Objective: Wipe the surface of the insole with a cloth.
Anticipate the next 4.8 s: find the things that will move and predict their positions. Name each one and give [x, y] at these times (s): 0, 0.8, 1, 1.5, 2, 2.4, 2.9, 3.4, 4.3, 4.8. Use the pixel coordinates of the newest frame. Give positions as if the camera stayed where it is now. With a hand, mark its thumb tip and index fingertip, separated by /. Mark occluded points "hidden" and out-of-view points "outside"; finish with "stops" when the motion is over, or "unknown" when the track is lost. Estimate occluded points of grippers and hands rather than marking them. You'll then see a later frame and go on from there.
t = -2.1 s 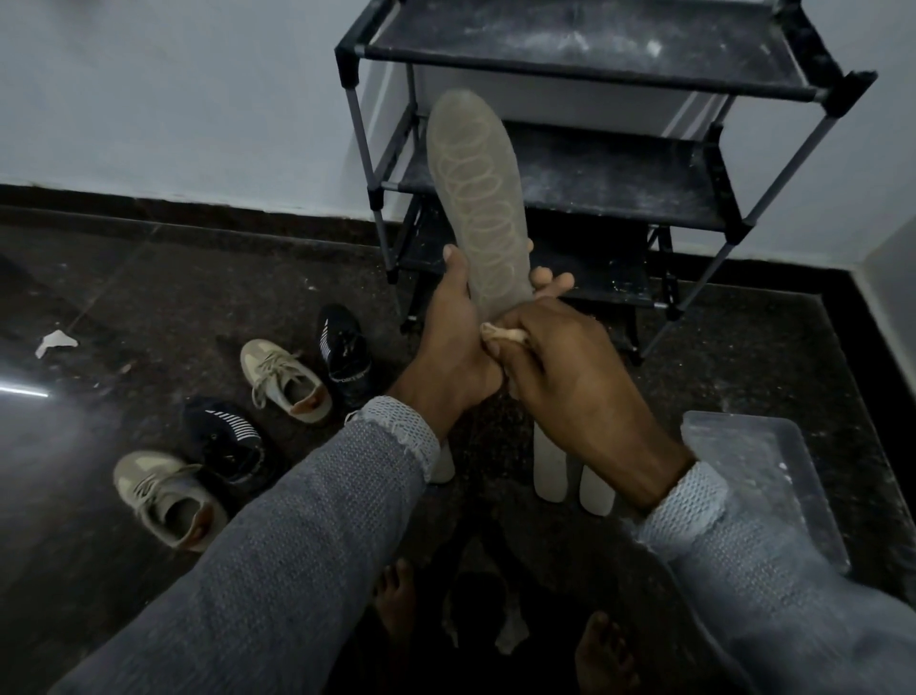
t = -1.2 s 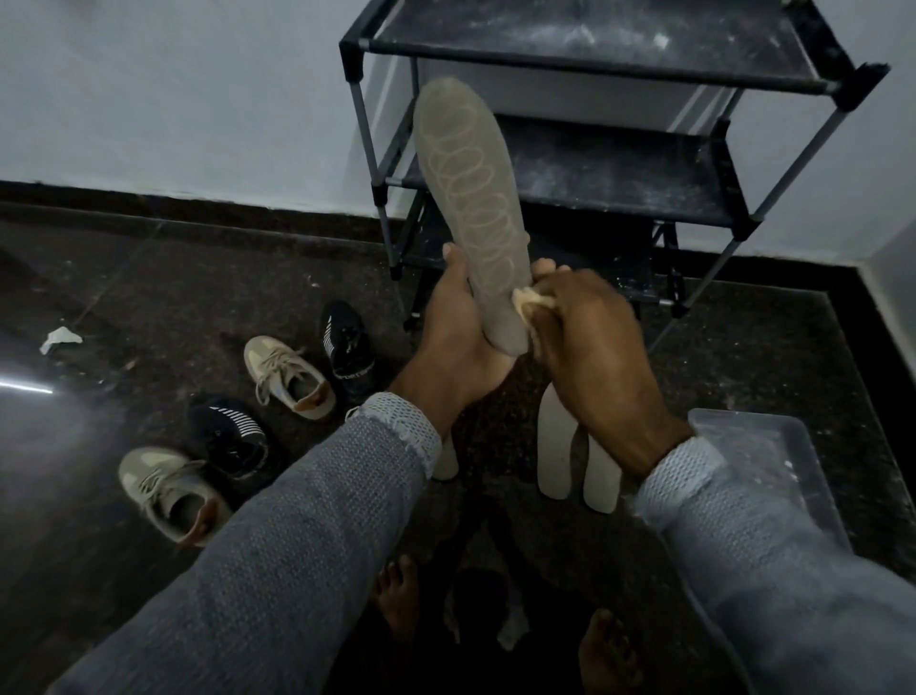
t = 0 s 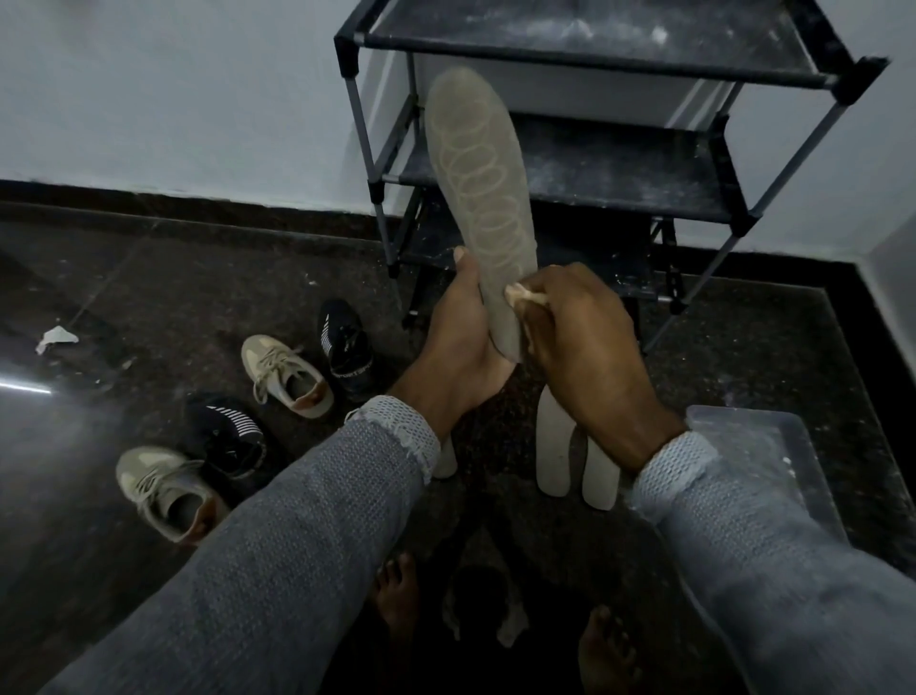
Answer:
grey-beige insole: [487, 208] [496, 228] [502, 226] [494, 226] [502, 236] [507, 240] [513, 236] [514, 234] [507, 239] [497, 266]
small pale orange cloth: [524, 295] [514, 315] [534, 293] [499, 321] [505, 318] [506, 313] [512, 298] [528, 288] [548, 296] [545, 293]
left hand: [466, 243]/[534, 254] [473, 248]/[541, 266] [475, 254]/[539, 268] [467, 248]/[529, 266] [476, 255]/[533, 276] [482, 258]/[544, 282] [485, 262]/[545, 280] [484, 260]/[540, 279] [478, 258]/[541, 275] [463, 242]/[542, 260]
right hand: [523, 301]/[517, 298] [511, 320]/[503, 311] [530, 296]/[522, 290] [495, 325]/[487, 322] [496, 323]/[485, 324] [499, 317]/[485, 314] [512, 300]/[505, 299] [524, 289]/[521, 288] [526, 299]/[528, 297] [530, 296]/[533, 291]

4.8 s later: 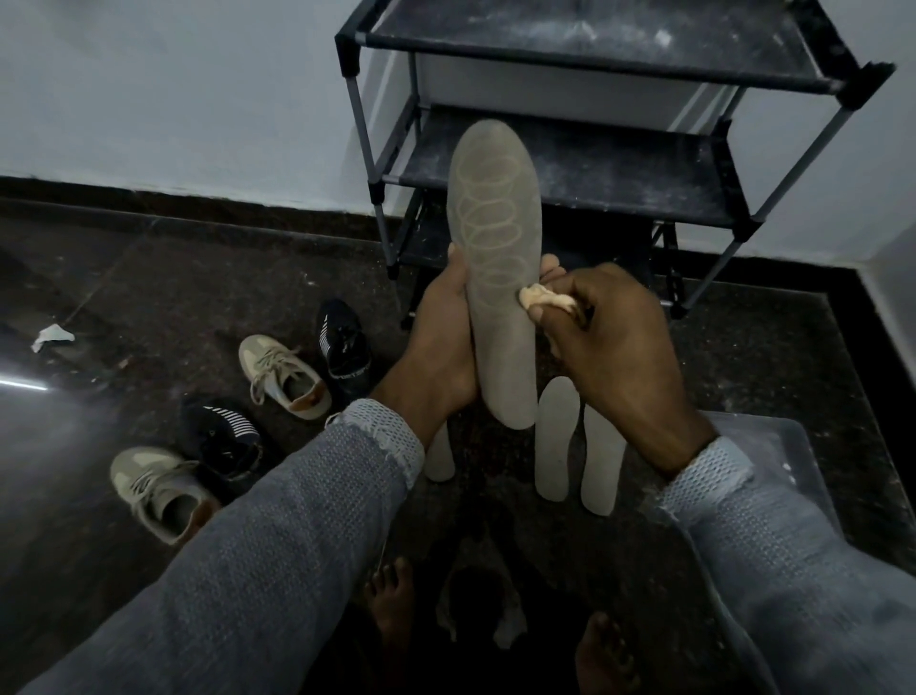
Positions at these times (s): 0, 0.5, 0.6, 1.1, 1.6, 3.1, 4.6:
grey-beige insole: [498, 269] [506, 270] [503, 269] [500, 271] [512, 270] [531, 288] [499, 260]
small pale orange cloth: [547, 298] [539, 293] [514, 310] [498, 325] [506, 319] [565, 268] [506, 335]
left hand: [464, 245]/[544, 264] [466, 250]/[552, 277] [460, 246]/[548, 280] [455, 254]/[534, 280] [469, 254]/[536, 281] [494, 271]/[557, 286] [452, 246]/[539, 260]
right hand: [531, 300]/[534, 296] [525, 294]/[530, 293] [498, 310]/[499, 316] [478, 324]/[477, 336] [485, 318]/[484, 332] [549, 263]/[551, 266] [482, 331]/[483, 340]

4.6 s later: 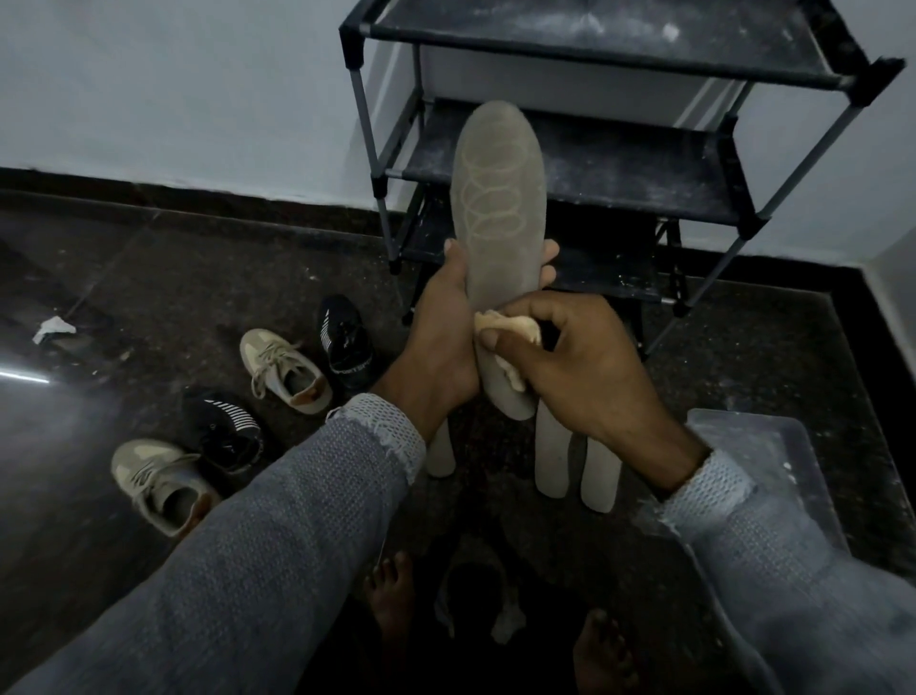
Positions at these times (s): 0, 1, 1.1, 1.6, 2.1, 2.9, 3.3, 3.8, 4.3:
grey-beige insole: [502, 255] [512, 233] [515, 222] [502, 228] [489, 221] [502, 220] [489, 216] [494, 216] [518, 222]
small pale orange cloth: [510, 330] [560, 292] [544, 304] [522, 307] [500, 324] [532, 296] [517, 319] [502, 328] [514, 309]
left hand: [455, 240]/[543, 255] [475, 242]/[558, 262] [474, 243]/[556, 266] [460, 242]/[548, 265] [449, 242]/[534, 257] [464, 238]/[560, 259] [454, 233]/[543, 250] [453, 241]/[535, 259] [484, 253]/[557, 285]
right hand: [485, 325]/[486, 335] [538, 291]/[535, 293] [524, 303]/[523, 310] [503, 308]/[501, 308] [477, 326]/[471, 326] [511, 292]/[508, 298] [493, 316]/[498, 328] [482, 325]/[480, 339] [497, 307]/[486, 304]

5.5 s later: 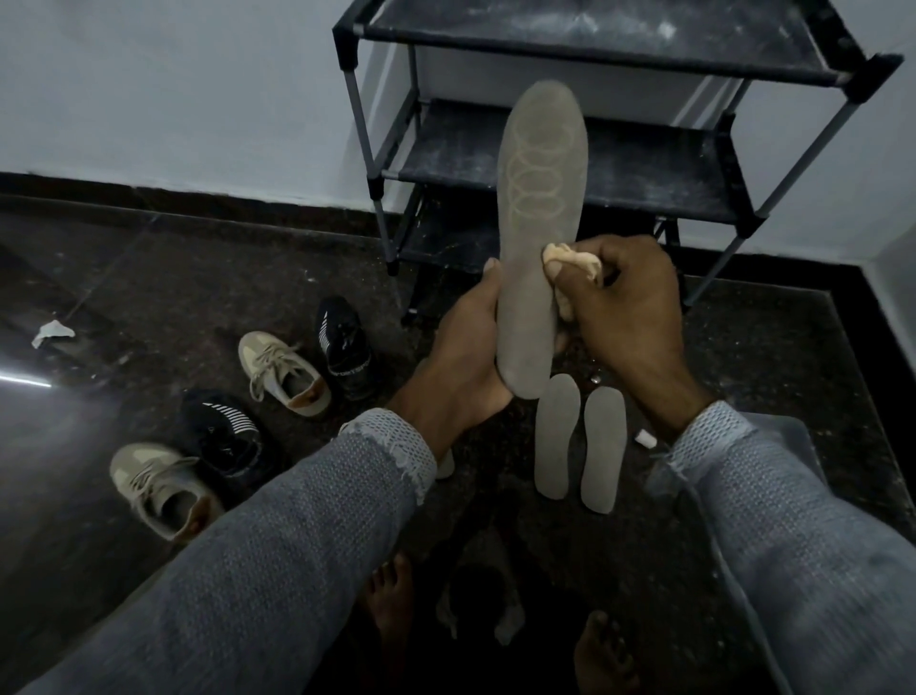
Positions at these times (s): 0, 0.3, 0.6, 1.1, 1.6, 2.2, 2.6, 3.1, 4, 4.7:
grey-beige insole: [535, 235] [529, 246] [496, 270] [504, 267] [513, 274] [519, 270] [518, 274] [528, 264] [530, 330] [523, 304]
small pale orange cloth: [571, 261] [570, 266] [546, 282] [518, 292] [506, 304] [530, 287] [512, 298] [525, 288] [540, 270] [557, 261]
left hand: [497, 263]/[551, 276] [495, 255]/[551, 269] [445, 227]/[521, 243] [453, 231]/[535, 251] [466, 237]/[539, 258] [471, 242]/[546, 258] [473, 244]/[544, 269] [485, 248]/[558, 275] [509, 266]/[564, 280] [483, 254]/[544, 267]
right hand: [553, 253]/[552, 263] [550, 266]/[551, 265] [523, 285]/[524, 280] [498, 288]/[497, 296] [485, 302]/[484, 310] [510, 287]/[514, 294] [490, 300]/[492, 302] [503, 285]/[507, 300] [525, 263]/[523, 283] [540, 253]/[539, 263]

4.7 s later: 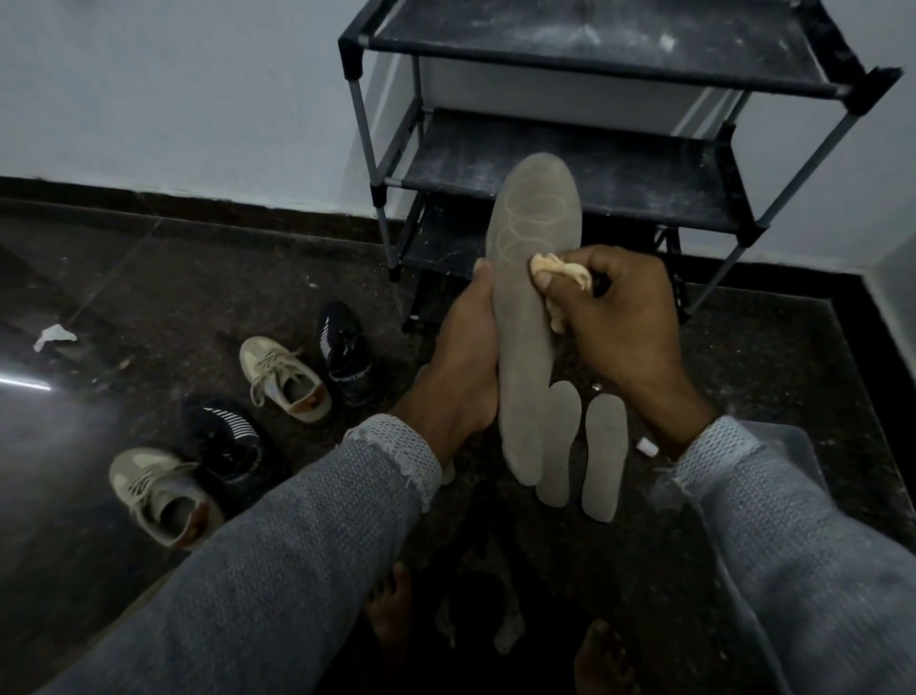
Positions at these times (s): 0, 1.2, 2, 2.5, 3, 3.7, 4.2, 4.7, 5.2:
grey-beige insole: [525, 312] [512, 344] [507, 338] [506, 339] [514, 340] [513, 362] [523, 365] [527, 372] [530, 376]
small pale orange cloth: [560, 271] [554, 280] [545, 267] [533, 273] [536, 280] [521, 284] [519, 278] [519, 271] [520, 269]
left hand: [486, 262]/[547, 276] [459, 240]/[560, 262] [451, 234]/[540, 257] [453, 237]/[535, 252] [469, 241]/[550, 264] [479, 247]/[555, 272] [491, 252]/[566, 283] [496, 258]/[563, 281] [507, 264]/[564, 282]
right hand: [543, 263]/[542, 272] [541, 278]/[543, 269] [537, 267]/[580, 225] [547, 283]/[552, 276] [549, 289]/[550, 296] [527, 289]/[524, 303] [528, 290]/[527, 298] [527, 278]/[526, 285] [528, 274]/[522, 283]

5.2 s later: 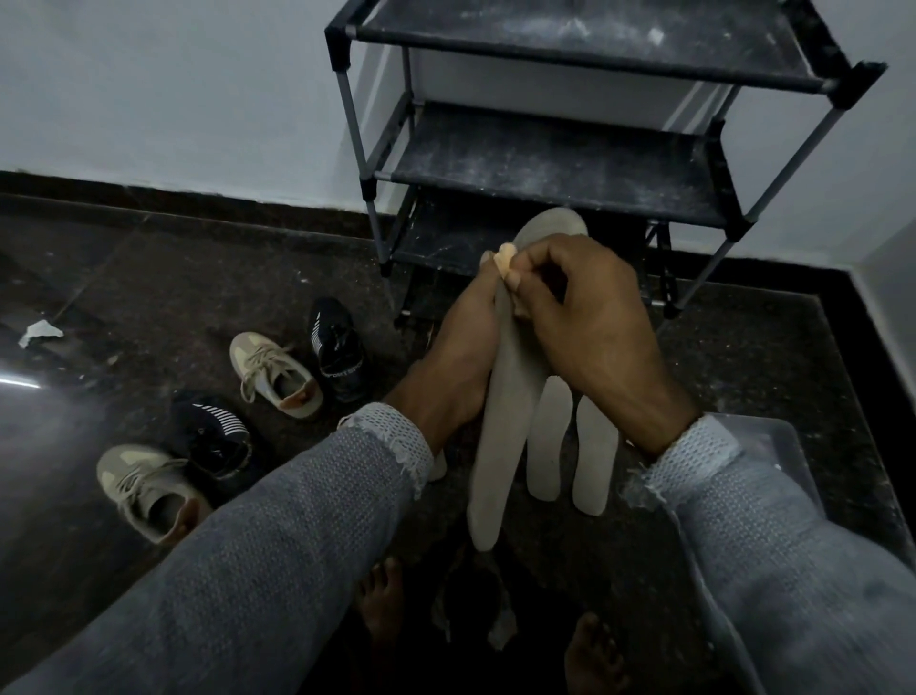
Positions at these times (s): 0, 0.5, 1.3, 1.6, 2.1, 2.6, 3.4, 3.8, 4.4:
grey-beige insole: [517, 368] [518, 367] [503, 363] [503, 358] [488, 359] [509, 358] [512, 366] [513, 369] [526, 383]
small pale orange cloth: [505, 261] [513, 253] [490, 292] [494, 286] [477, 290] [521, 256] [513, 254] [507, 251] [571, 232]
left hand: [493, 256]/[551, 274] [495, 258]/[553, 276] [462, 228]/[539, 282] [463, 233]/[542, 267] [456, 229]/[536, 257] [472, 243]/[547, 271] [484, 249]/[541, 271] [490, 252]/[544, 271] [508, 260]/[562, 283]
right hand: [513, 265]/[508, 275] [520, 258]/[515, 268] [499, 296]/[494, 306] [503, 291]/[497, 306] [487, 300]/[483, 314] [524, 267]/[523, 273] [517, 263]/[515, 272] [514, 261]/[509, 266] [573, 240]/[569, 236]

